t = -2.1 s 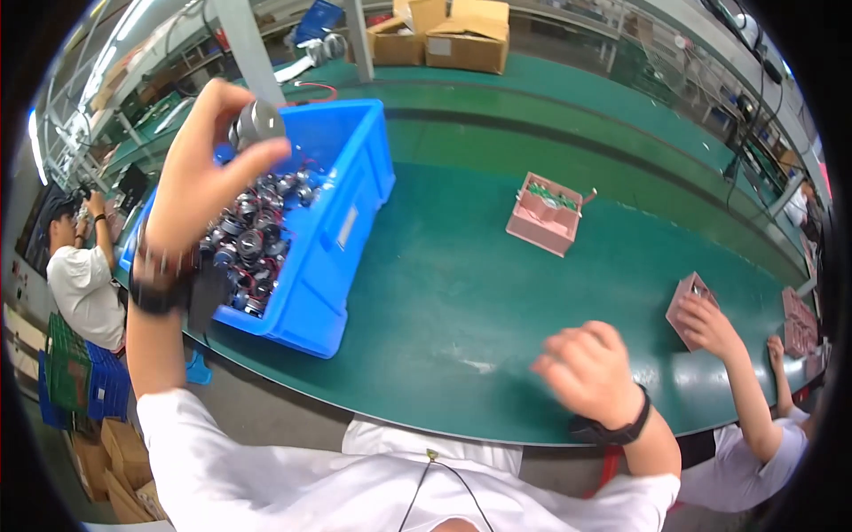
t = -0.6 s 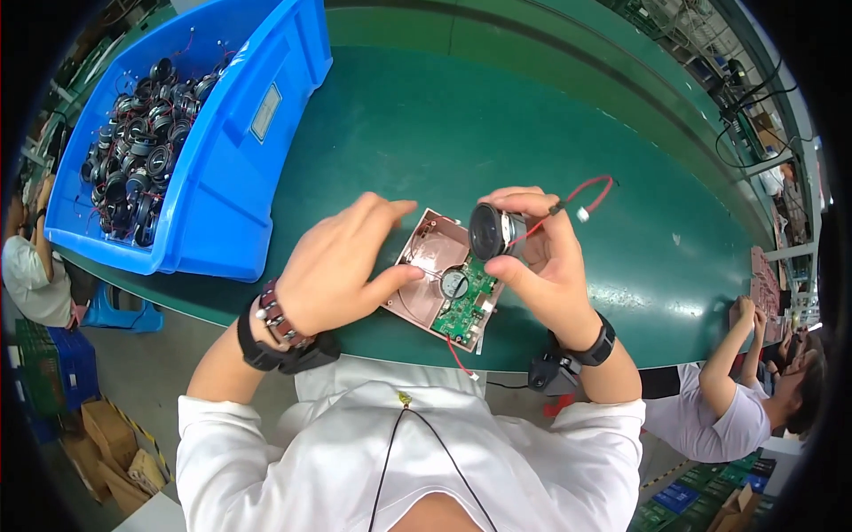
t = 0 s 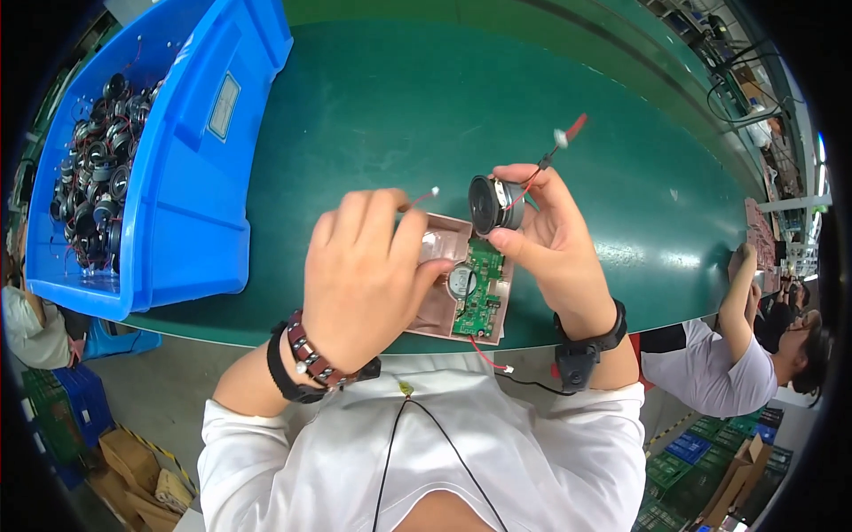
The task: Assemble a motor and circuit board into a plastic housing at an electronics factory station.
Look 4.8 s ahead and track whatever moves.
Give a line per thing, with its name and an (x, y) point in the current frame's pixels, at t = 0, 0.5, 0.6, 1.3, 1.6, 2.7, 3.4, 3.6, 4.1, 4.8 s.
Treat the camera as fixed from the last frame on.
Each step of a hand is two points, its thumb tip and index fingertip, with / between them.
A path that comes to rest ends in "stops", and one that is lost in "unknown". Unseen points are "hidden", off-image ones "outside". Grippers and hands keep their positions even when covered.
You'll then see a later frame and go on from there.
pink plastic housing with circuit board: (455, 279) (450, 278) (450, 278) (437, 276) (433, 268) (428, 269) (420, 258) (440, 274) stops
round black speaker with red wire: (497, 205) (490, 209) (479, 219) (431, 261) (433, 254) (428, 263) (425, 253) (436, 267) (410, 255) (409, 258)
left hand: (431, 256)/(427, 225) (435, 323)/(445, 309) (432, 363)/(445, 355) (395, 349)/(400, 325) (393, 340)/(400, 318) (390, 339)/(399, 299) (392, 328)/(389, 294) (404, 328)/(407, 300) (405, 340)/(400, 280) (441, 200)/(436, 198)
right hand: (493, 236)/(496, 172) (486, 236)/(506, 178) (479, 249)/(494, 195) (422, 292)/(447, 239) (422, 282)/(450, 229) (423, 282)/(443, 239) (447, 260)/(444, 216) (400, 216)/(379, 187) (493, 186)/(485, 168) (469, 172)/(461, 138)

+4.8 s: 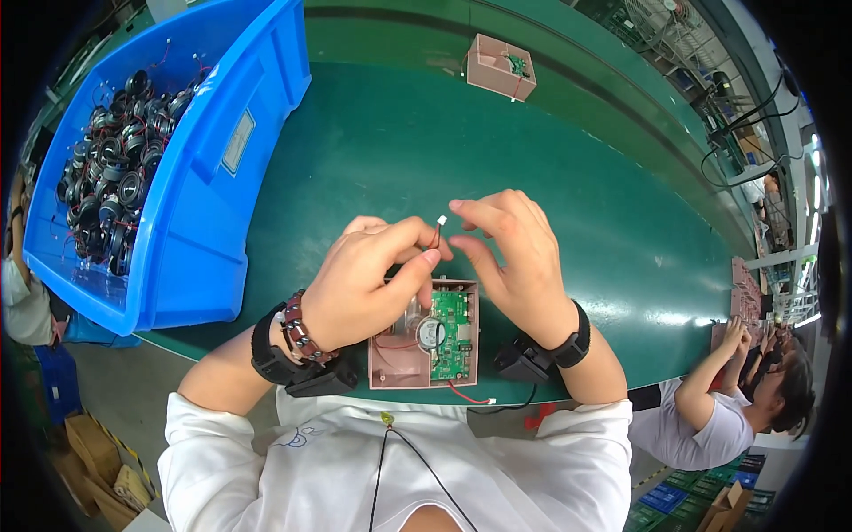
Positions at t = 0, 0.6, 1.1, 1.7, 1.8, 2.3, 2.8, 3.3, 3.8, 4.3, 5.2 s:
pink plastic housing with circuit board: (501, 68) (501, 68) (501, 68) (501, 68) (501, 68) (501, 68) (501, 68) (501, 68) (624, 120) (532, 173) (532, 173)
left hand: (431, 263)/(426, 260) (421, 262)/(409, 284) (419, 293)/(419, 270) (379, 348)/(375, 295) (377, 351)/(373, 296) (400, 370)/(381, 298) (409, 336)/(412, 262) (415, 314)/(412, 305) (435, 331)/(437, 313) (422, 285)/(418, 287) (428, 309)/(415, 314)
right hand: (460, 238)/(456, 207) (458, 244)/(443, 229) (452, 286)/(454, 278) (444, 304)/(448, 298) (446, 306)/(450, 298) (459, 298)/(456, 297) (444, 302)/(452, 298) (541, 172)/(553, 146) (620, 140)/(621, 135) (506, 215)/(510, 188) (449, 283)/(448, 278)

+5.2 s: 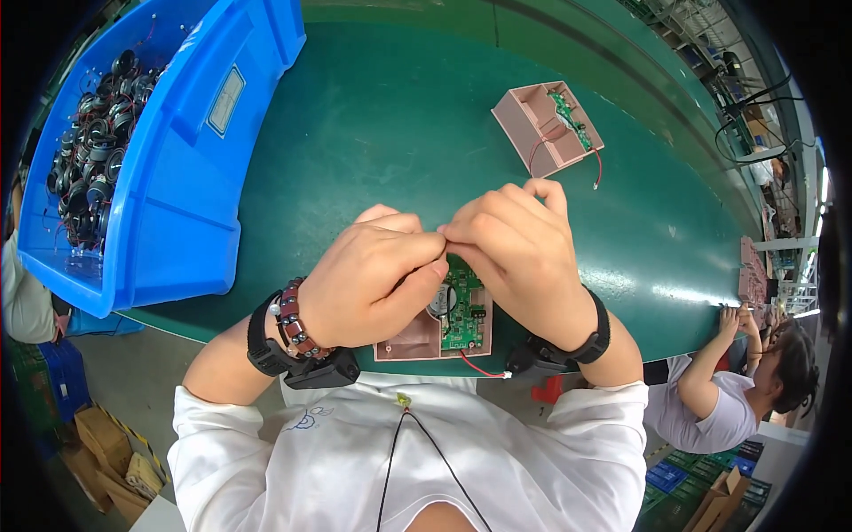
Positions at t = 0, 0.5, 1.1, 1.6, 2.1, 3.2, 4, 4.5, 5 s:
pink plastic housing with circuit board: (435, 306) (435, 306) (435, 306) (435, 306) (435, 306) (561, 261) (678, 221) stops
round black speaker with red wire: (402, 281) (402, 281) (402, 281) (402, 281) (402, 281) (557, 249) hidden hidden hidden
pink plastic housing with circuit board: (547, 129) (547, 129) (547, 129) (547, 129) (547, 129) (547, 129) (547, 129) (547, 129) (516, 138)
left hand: (436, 271)/(422, 278) (420, 237)/(403, 226) (409, 239)/(397, 225) (408, 232)/(391, 221) (399, 263)/(388, 233) (420, 365)/(460, 314) (113, 169)/(123, 134) unknown
right hand: (458, 243)/(458, 237) (466, 263)/(463, 254) (461, 265)/(460, 257) (461, 271)/(465, 263) (467, 255)/(463, 256) (576, 308)/(581, 302) (607, 218)/(610, 213) (455, 218)/(453, 201) (499, 180)/(514, 156)

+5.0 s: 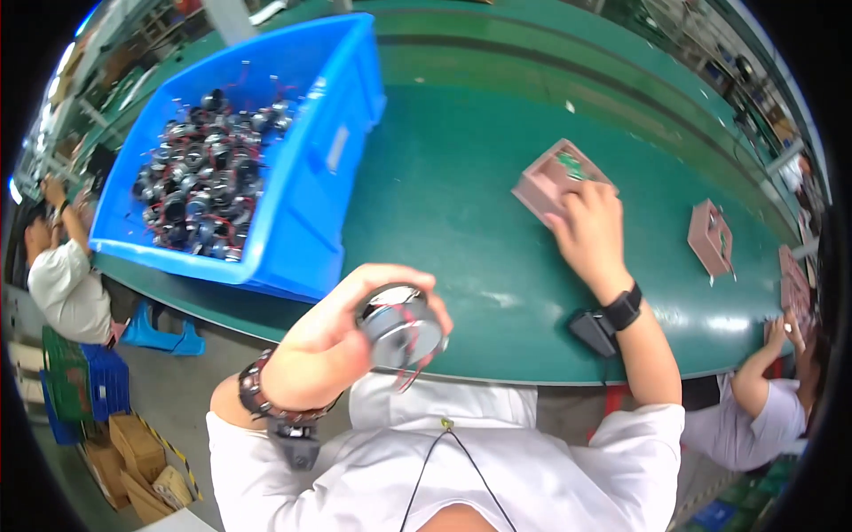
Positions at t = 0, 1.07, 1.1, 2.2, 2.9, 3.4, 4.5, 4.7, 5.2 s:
pink plastic housing with circuit board: (563, 184) (533, 232) (533, 232) (532, 245) (535, 271) stops
round black speaker with red wire: (401, 329) (486, 287) (491, 273) (531, 198) (519, 261) stops
left hand: (344, 336)/(414, 274) (491, 334)/(506, 274) (488, 309)/(495, 255) (508, 264)/(487, 199) (514, 322)/(504, 225) (516, 331)/(505, 224) (516, 339)/(492, 259) (518, 338)/(491, 260) (520, 335)/(498, 258)
right hand: (553, 220)/(563, 199) (570, 222)/(568, 207) (576, 220)/(577, 203) (535, 230)/(539, 179) (540, 291)/(535, 248) (538, 283)/(539, 242) (534, 289)/(531, 244) stops

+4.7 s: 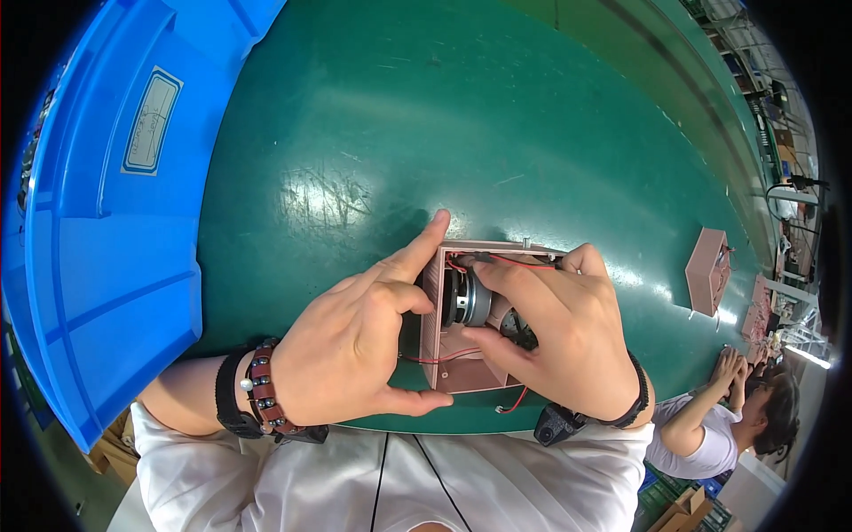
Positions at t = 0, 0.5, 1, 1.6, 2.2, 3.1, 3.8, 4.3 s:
round black speaker with red wire: (466, 298) (464, 296) (468, 298) (465, 292) (465, 284) (466, 280) (462, 279) (459, 283)
left hand: (443, 400)/(415, 310) (445, 406)/(427, 308) (444, 405)/(451, 315) (435, 398)/(440, 311) (435, 373)/(443, 287) (441, 375)/(452, 280) (439, 379)/(445, 279) (439, 384)/(445, 281)
right hand: (479, 335)/(489, 276) (478, 336)/(485, 277) (483, 338)/(486, 277) (478, 332)/(486, 285) (519, 268)/(532, 263) (574, 202)/(584, 202) (542, 249)/(543, 242) (533, 260)/(543, 250)

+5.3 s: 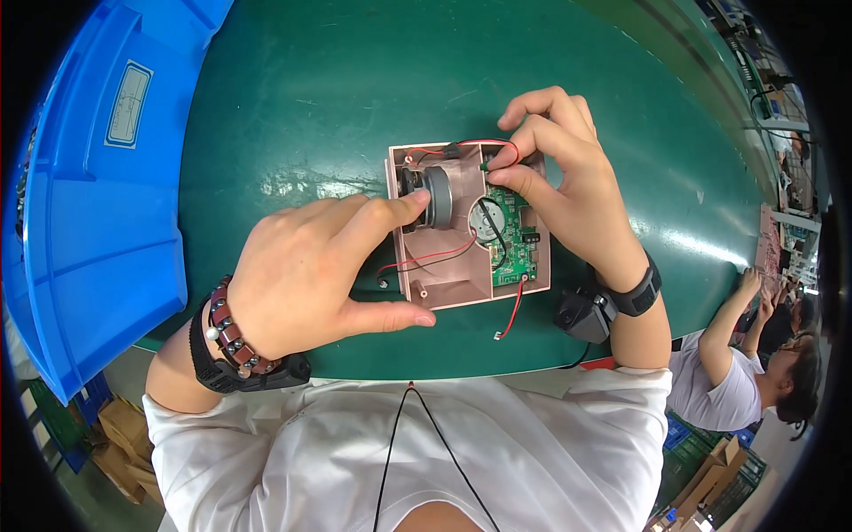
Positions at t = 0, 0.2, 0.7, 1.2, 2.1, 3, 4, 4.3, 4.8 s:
pink plastic housing with circuit board: (469, 225) (468, 223) (484, 222) (481, 224) (493, 296) (609, 144) (728, 164) stops
round black speaker with red wire: (426, 197) (424, 197) (428, 199) (421, 198) (424, 203) (603, 114) hidden hidden hidden
left hand: (426, 322)/(416, 200) (425, 322)/(412, 201) (422, 325)/(413, 205) (419, 322)/(409, 203) (379, 280)/(401, 194) (405, 320)/(419, 292) unknown
right hand: (500, 173)/(507, 168) (503, 177)/(512, 171) (503, 177)/(511, 172) (496, 161)/(495, 151) (487, 155)/(489, 142) (602, 195)/(617, 168) (442, 176)/(440, 162) (461, 167)/(458, 157) (461, 165)/(458, 152)

